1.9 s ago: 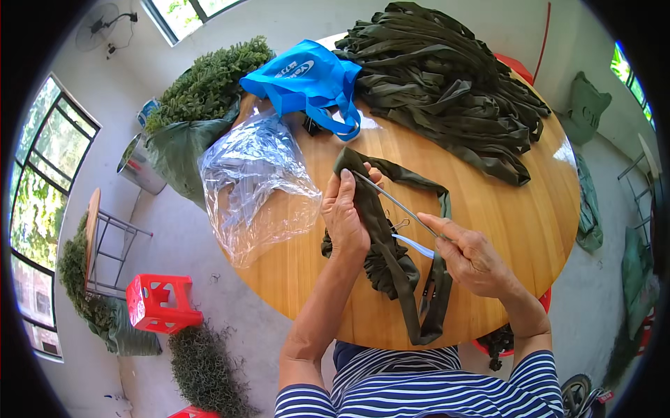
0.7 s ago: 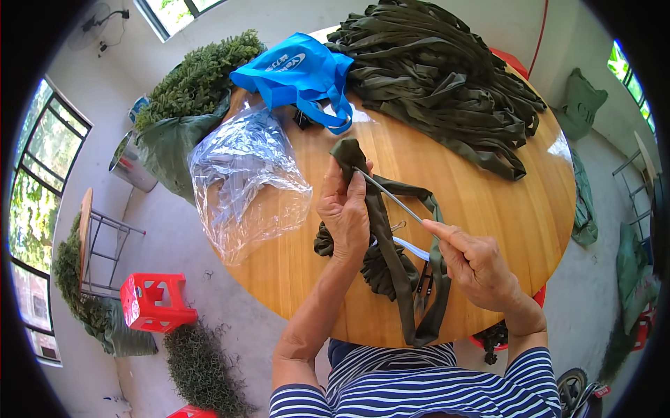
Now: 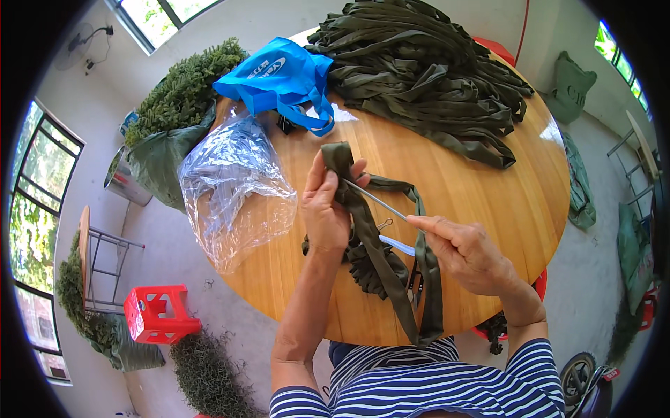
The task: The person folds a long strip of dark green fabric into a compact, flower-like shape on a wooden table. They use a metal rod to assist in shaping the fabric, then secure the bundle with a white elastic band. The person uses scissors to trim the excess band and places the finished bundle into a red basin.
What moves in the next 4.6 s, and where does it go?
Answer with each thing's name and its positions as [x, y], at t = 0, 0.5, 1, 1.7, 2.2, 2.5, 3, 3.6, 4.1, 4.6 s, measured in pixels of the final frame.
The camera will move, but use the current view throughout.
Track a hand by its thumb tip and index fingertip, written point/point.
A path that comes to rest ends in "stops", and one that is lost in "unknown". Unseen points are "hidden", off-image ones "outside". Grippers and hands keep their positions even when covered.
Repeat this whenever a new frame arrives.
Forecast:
dark green fabric strip: [372, 235] [410, 223] [407, 227] [400, 195] [418, 223] [452, 183] [429, 190] [410, 225] [400, 229] [393, 212]
white elastic band: [398, 245] [425, 246] [408, 244] [380, 241] [395, 252] [427, 257] [456, 239] [484, 262] [468, 251] [441, 262]
left hand: [331, 171]/[327, 146] [413, 212]/[423, 204] [397, 202]/[403, 196] [323, 138]/[339, 127] [317, 170]/[324, 175] [357, 169]/[388, 157] [334, 155]/[319, 152] [410, 229]/[416, 239] [372, 213]/[390, 213] [364, 186]/[376, 183]
right hand: [433, 241]/[414, 219] [422, 205]/[414, 186] [409, 211]/[404, 183] [453, 224]/[431, 201] [466, 250]/[454, 227] [502, 217]/[492, 192] [480, 220]/[469, 199] [448, 262]/[445, 234] [442, 270]/[430, 249] [440, 243]/[428, 223]

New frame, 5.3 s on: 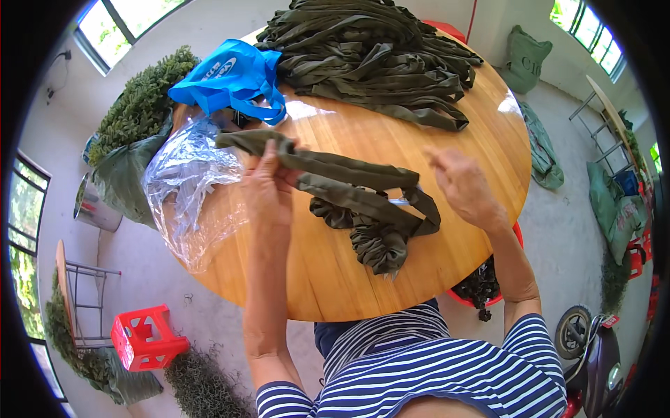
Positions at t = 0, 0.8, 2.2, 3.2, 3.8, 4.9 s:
dark green fabric strip: [345, 178] [348, 184] [346, 200] [338, 183] [350, 204] [349, 207]
left hand: [268, 143]/[277, 138] [270, 166]/[286, 157] [348, 195]/[356, 185] [273, 185]/[310, 174] [305, 184]/[311, 169] [323, 201]/[340, 191]
right hand: [429, 171]/[423, 152] [410, 203]/[386, 182] [395, 224]/[376, 196] [394, 207]/[380, 185] [422, 225]/[406, 210] [403, 231]/[383, 206]

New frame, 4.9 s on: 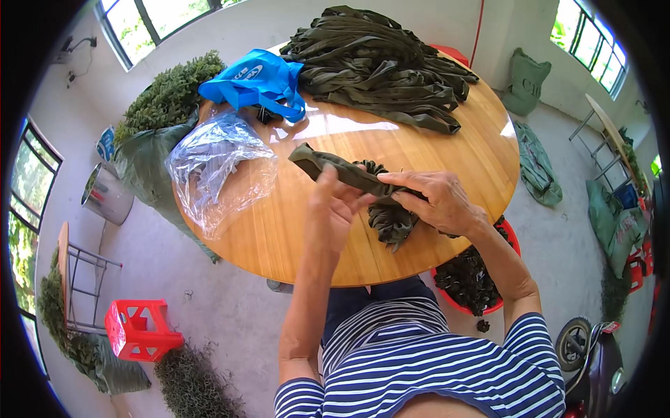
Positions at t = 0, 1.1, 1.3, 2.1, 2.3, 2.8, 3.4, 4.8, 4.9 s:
dark green fabric strip: [356, 176] [393, 194] [403, 179] [404, 181] [397, 177] [379, 176] [382, 171] [348, 165] [344, 165]
left hand: [335, 170]/[349, 165] [278, 178]/[301, 170] [315, 155]/[344, 144] [346, 166]/[335, 141] [514, 334]/[567, 297] outside [327, 264]/[333, 264] [312, 149]/[316, 145] [309, 145]/[314, 141]
right hand: [400, 196]/[383, 175] [421, 197]/[400, 182] [434, 185]/[410, 167] [431, 186]/[418, 169] [422, 184]/[410, 168] [400, 186]/[391, 166] [402, 175]/[389, 159] [391, 194]/[384, 184] [392, 202]/[388, 188]

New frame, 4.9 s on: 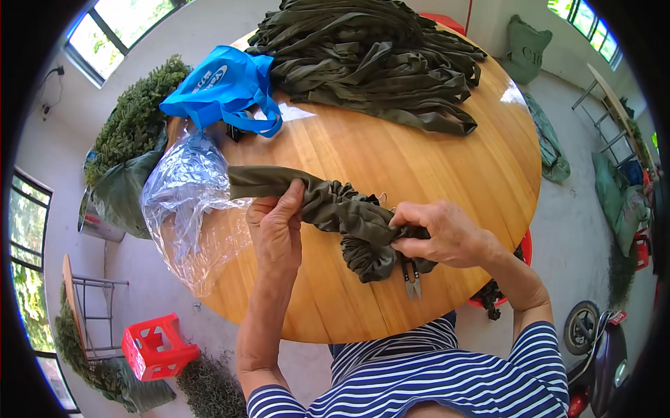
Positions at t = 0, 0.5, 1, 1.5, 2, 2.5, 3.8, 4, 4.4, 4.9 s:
dark green fabric strip: [335, 207] [298, 198] [291, 197] [296, 188] [329, 180] [355, 206] [356, 212] [356, 220] [364, 218] [371, 233]
left hand: [287, 185]/[293, 176] [186, 170]/[201, 163] [221, 151]/[240, 146] [254, 154]/[275, 145] [341, 192]/[348, 190] [273, 179]/[278, 165] [313, 195]/[340, 181] [296, 194]/[317, 173] [331, 204]/[334, 180] [314, 194]/[341, 184]
right hand: [399, 249]/[394, 225] [387, 217]/[389, 207] [365, 245]/[362, 225] [356, 227]/[342, 168] [353, 204]/[343, 172] [387, 212]/[367, 209] [383, 227]/[361, 200] [394, 236]/[370, 212] [384, 232]/[370, 201] [392, 233]/[379, 216]

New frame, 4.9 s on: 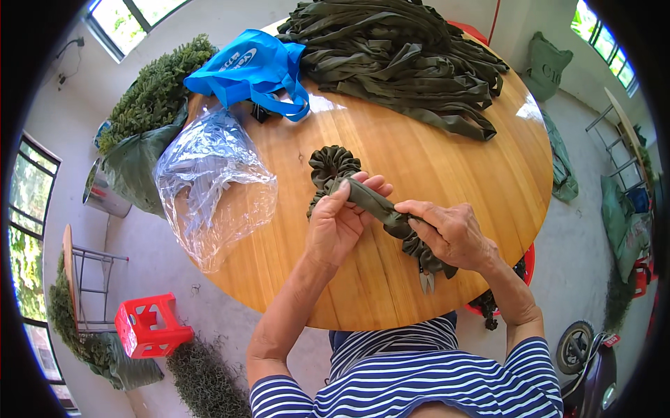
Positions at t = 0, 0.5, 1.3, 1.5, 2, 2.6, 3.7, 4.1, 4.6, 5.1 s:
dark green fabric strip: [394, 222] [394, 215] [381, 213] [383, 211] [393, 221] [384, 213] [383, 220] [391, 222] [384, 217] [382, 220]
left hand: [341, 178]/[368, 172] [367, 195]/[373, 171] [362, 192]/[385, 182] [367, 194]/[389, 181] [372, 203]/[377, 182] [353, 191]/[382, 191] [370, 203]/[383, 192] [361, 195]/[374, 195] [351, 185]/[363, 188] [355, 194]/[368, 191]
right hand: [414, 224]/[404, 206] [402, 221]/[400, 187] [411, 231]/[399, 210] [401, 227]/[395, 209] [401, 224]/[393, 205] [409, 230]/[392, 199] [397, 238]/[388, 206] [391, 229]/[391, 206] [391, 231]/[400, 218] [384, 221]/[390, 212]

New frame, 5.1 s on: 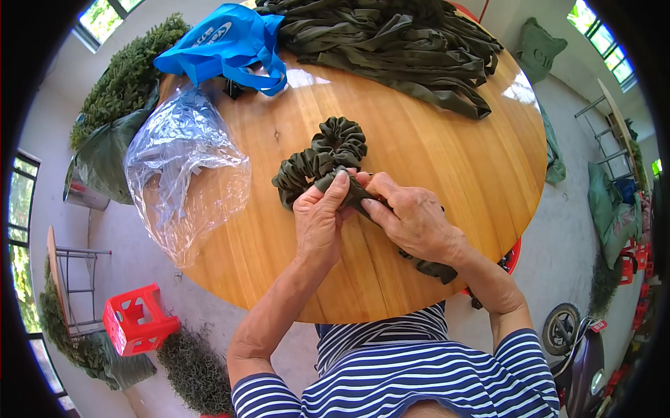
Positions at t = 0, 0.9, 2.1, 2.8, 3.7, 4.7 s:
dark green fabric strip: [366, 204] [359, 201] [389, 213] [376, 234] [362, 232] [380, 203]
thin metal rod: hidden hidden hidden [338, 145] [428, 111] [450, 98]
left hand: [336, 175]/[351, 172] [349, 179]/[367, 171] [355, 181]/[370, 179] [352, 172]/[368, 181] [379, 228]/[378, 222] [358, 241]/[362, 227]
right hand: [369, 205]/[376, 194] [377, 208]/[369, 182] [375, 203]/[373, 182] [381, 177]/[400, 184] [419, 106]/[402, 137] [442, 88]/[425, 113]

